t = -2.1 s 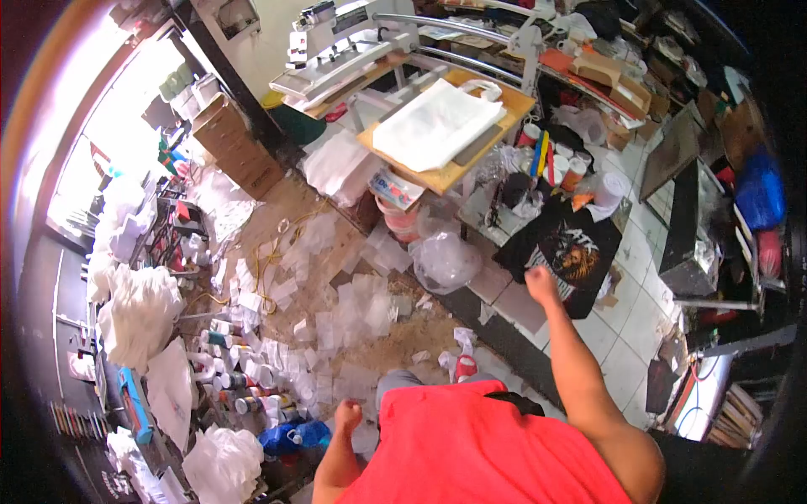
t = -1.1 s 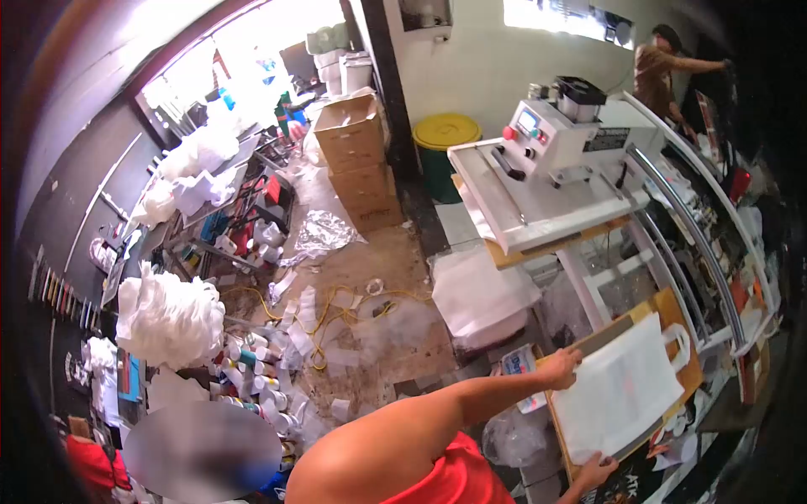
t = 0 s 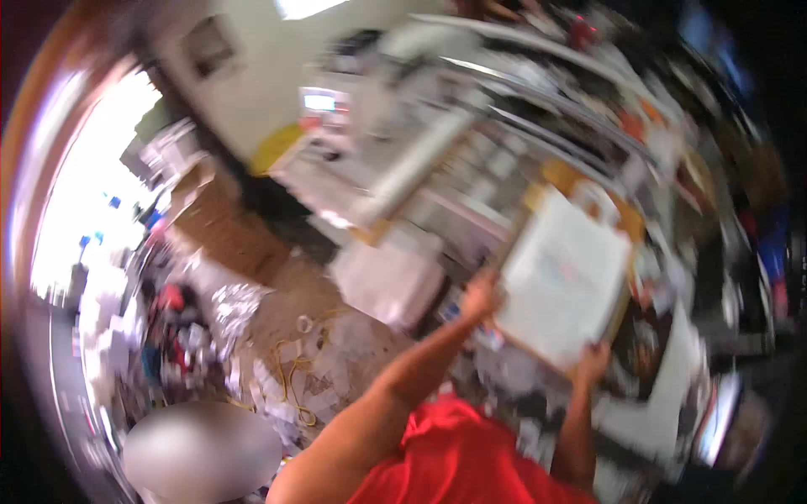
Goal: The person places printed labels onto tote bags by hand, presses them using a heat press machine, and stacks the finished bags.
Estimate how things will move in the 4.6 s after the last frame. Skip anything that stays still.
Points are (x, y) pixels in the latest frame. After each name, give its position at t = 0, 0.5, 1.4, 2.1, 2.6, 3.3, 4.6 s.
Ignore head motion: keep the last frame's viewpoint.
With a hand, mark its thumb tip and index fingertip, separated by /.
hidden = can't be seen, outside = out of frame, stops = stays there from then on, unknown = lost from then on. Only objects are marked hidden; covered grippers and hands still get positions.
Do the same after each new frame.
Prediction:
left hand: (500, 293)/(495, 275) (507, 288)/(505, 278) (380, 416)/(370, 400) (387, 440)/(374, 428) (383, 483)/(369, 475) (435, 347)/(431, 347) (423, 287)/(422, 288)
right hand: (588, 340)/(593, 340) (593, 341)/(598, 344) (590, 333)/(595, 337) (589, 328)/(594, 331) (588, 331)/(595, 333) (587, 335)/(596, 336) (610, 372)/(608, 374)

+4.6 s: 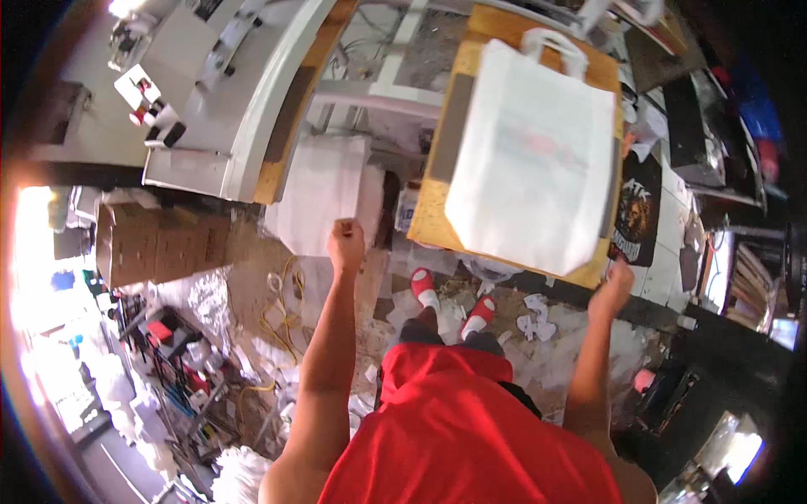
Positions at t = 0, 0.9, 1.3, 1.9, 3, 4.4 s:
DepED printed transfer label: hidden (435, 214) (421, 214) (407, 266) (446, 461) (221, 433)
left hand: (352, 217)/(353, 218) (352, 342)/(351, 340) (375, 314)/(377, 307) (366, 360)/(355, 349) (411, 495)/(408, 488) (219, 461)/(218, 460)
right hand: (617, 261)/(614, 261) (421, 207)/(422, 193) (427, 201)/(430, 199) (419, 260)/(415, 256) (434, 465)/(429, 455) (201, 411)/(199, 408)

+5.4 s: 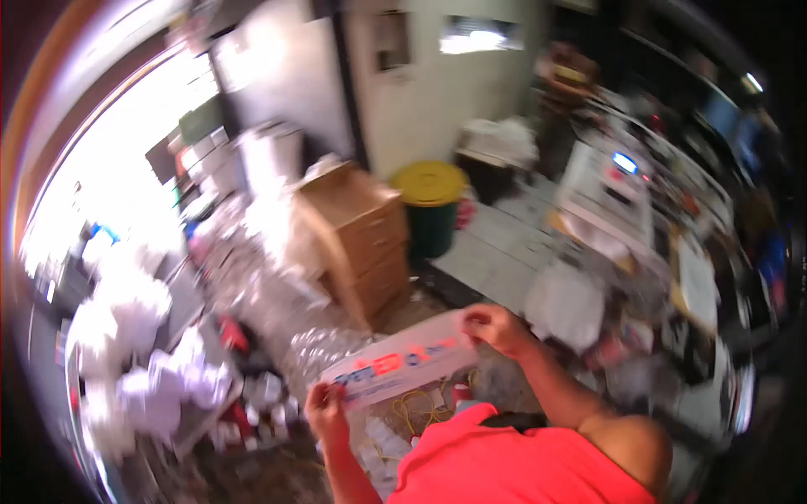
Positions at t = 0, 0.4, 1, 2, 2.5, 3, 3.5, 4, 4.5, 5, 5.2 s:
DepED printed transfer label: (398, 362) (383, 344) (371, 367) (645, 160) (383, 386) (380, 381) (375, 380) (371, 379) (365, 381) (343, 385) (332, 388)
left hand: (339, 384)/(336, 385) (326, 369)/(323, 371) (319, 390)/(317, 387) (308, 389)/(304, 378) (368, 398)/(350, 376) (333, 397)/(334, 389) (319, 394)/(319, 383) (311, 394)/(315, 386) (304, 395)/(308, 386) (285, 404)/(286, 397) (281, 410)/(281, 402)
right hand: (466, 323)/(462, 322) (646, 165)/(656, 155) (416, 326)/(409, 310) (674, 183)/(678, 183) (411, 355)/(403, 353) (414, 325)/(412, 319) (417, 325)/(415, 317) (412, 325)/(412, 317) (405, 327)/(404, 321) (389, 321)/(384, 323) (414, 271)/(406, 261)

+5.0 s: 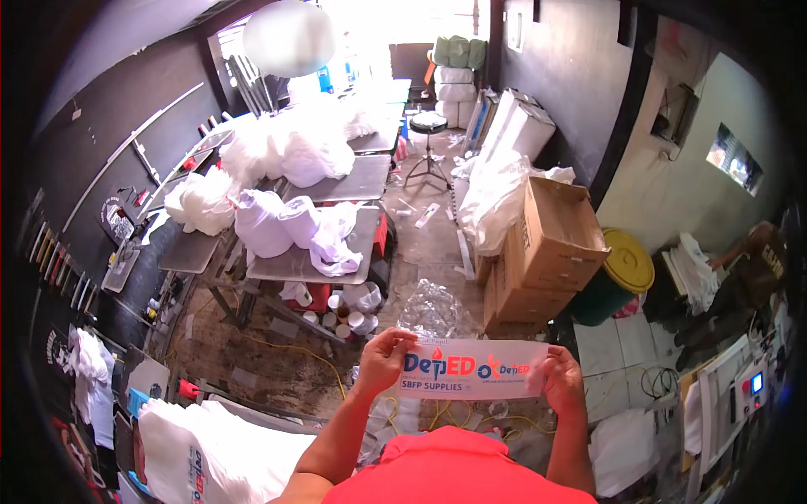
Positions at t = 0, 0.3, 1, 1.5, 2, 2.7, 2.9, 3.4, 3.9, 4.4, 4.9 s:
DepED printed transfer label: (473, 369) (461, 363) (450, 359) (470, 392) (477, 383) (479, 385) (481, 387) (481, 385) (482, 383) (480, 384) (482, 377)
left hand: (409, 340)/(416, 336) (401, 341)/(409, 336) (439, 370)/(453, 356) (417, 362)/(437, 351) (417, 349)/(425, 340) stops
right hand: (554, 354)/(547, 353) (606, 336)/(605, 323) (601, 354)/(615, 310) (523, 398)/(520, 391) (547, 370)/(546, 361) (559, 368)/(559, 357) (561, 370)/(563, 358) (562, 370)/(561, 360) (560, 371)/(561, 359) (558, 368)/(559, 362) (560, 362)/(562, 355)

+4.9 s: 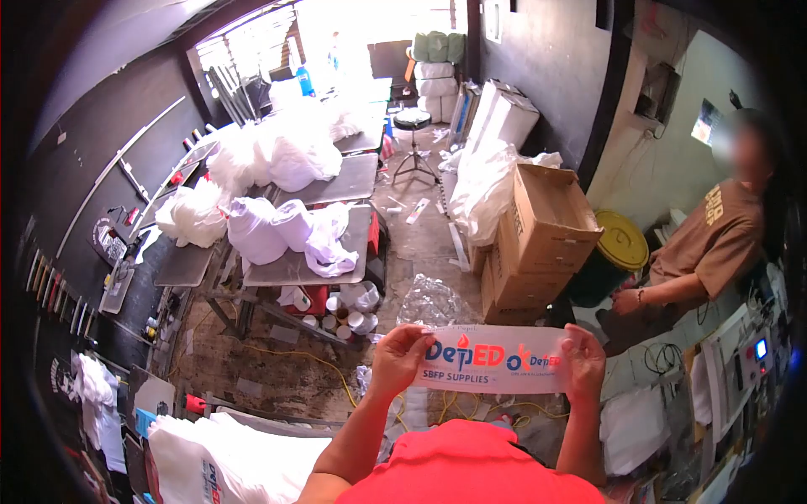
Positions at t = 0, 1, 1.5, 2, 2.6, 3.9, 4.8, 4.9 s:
DepED printed transfer label: (489, 359) (626, 430) hidden hidden hidden hidden hidden hidden
left hand: (429, 337)/(429, 332) (587, 400)/(591, 389) outside outside unknown
right hand: (565, 338)/(566, 331) (658, 459)/(662, 453) unknown

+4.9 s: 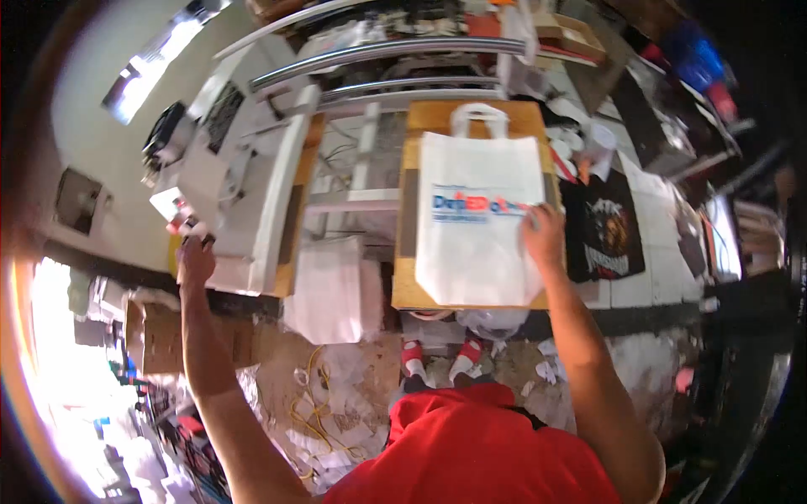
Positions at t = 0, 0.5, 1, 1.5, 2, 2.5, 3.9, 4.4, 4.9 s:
DepED printed transfer label: (479, 205) (483, 207) (532, 211) hidden hidden hidden hidden hidden hidden
sliding heat press head: (230, 183) (295, 181) (409, 181) (480, 182) (501, 179) stops
white tote bag: (328, 287) (328, 287) (328, 287) (328, 287) (328, 287) (334, 315) (328, 411) (155, 243) (273, 226)
left hand: (210, 241)/(203, 241) (279, 246)/(275, 241) (448, 259)/(440, 255) (533, 265)/(524, 258) (465, 343)/(470, 329) (305, 323)/(299, 321) (270, 393)/(268, 371) (82, 296)/(68, 284) (214, 242)/(215, 227)
right hand: (531, 215)/(534, 206) (531, 215)/(536, 207) (554, 213)/(559, 206) (621, 322)/(622, 317) (507, 281)/(509, 264) (490, 239)/(501, 242) (355, 416)/(363, 402) (101, 310)/(87, 292) (268, 240)/(266, 226)

